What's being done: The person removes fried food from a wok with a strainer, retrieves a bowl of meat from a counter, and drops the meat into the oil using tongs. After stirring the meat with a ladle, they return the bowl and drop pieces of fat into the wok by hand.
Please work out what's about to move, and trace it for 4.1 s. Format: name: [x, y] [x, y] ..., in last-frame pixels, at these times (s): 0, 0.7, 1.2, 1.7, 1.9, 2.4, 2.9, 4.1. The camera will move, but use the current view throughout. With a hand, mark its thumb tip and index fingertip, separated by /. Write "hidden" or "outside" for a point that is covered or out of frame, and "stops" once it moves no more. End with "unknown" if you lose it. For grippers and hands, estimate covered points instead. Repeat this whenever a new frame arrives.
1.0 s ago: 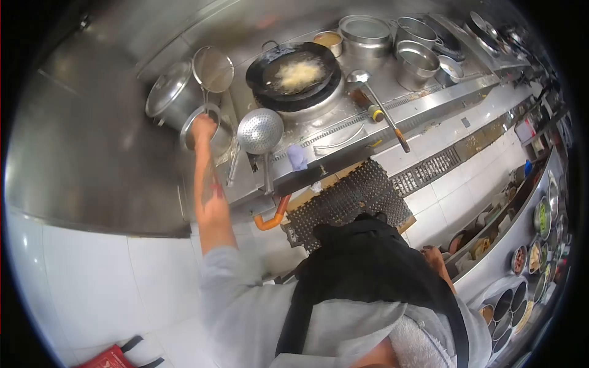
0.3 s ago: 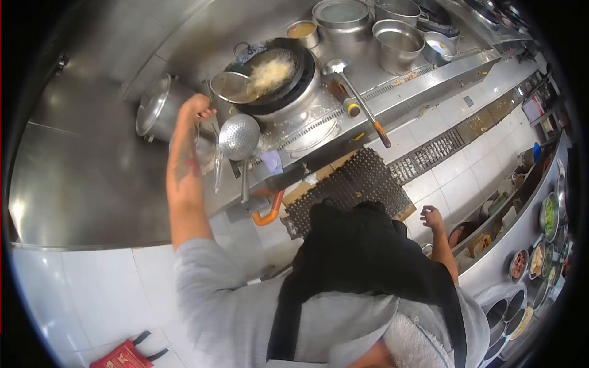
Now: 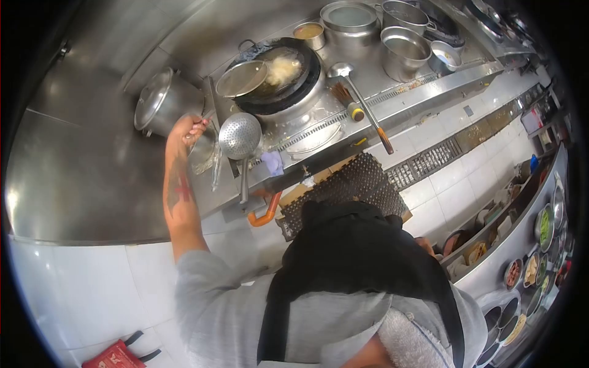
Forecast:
fine mesh strainer: [241, 79] [193, 71] [266, 72] [189, 78] [192, 90] [256, 73] [249, 70] [173, 137]
left hand: [200, 119]/[206, 120] [183, 116]/[184, 115] [221, 108]/[226, 108] [188, 116]/[188, 116] [189, 120]/[188, 122] [237, 107]/[240, 109] [230, 113]/[233, 114] [186, 178]/[188, 180]
right hand: [412, 242]/[412, 241] [406, 226]/[405, 225] [403, 235]/[401, 233] [407, 233]/[405, 233] [408, 224]/[406, 222] [409, 227]/[408, 226] [407, 238]/[406, 237] [401, 224]/[400, 225]

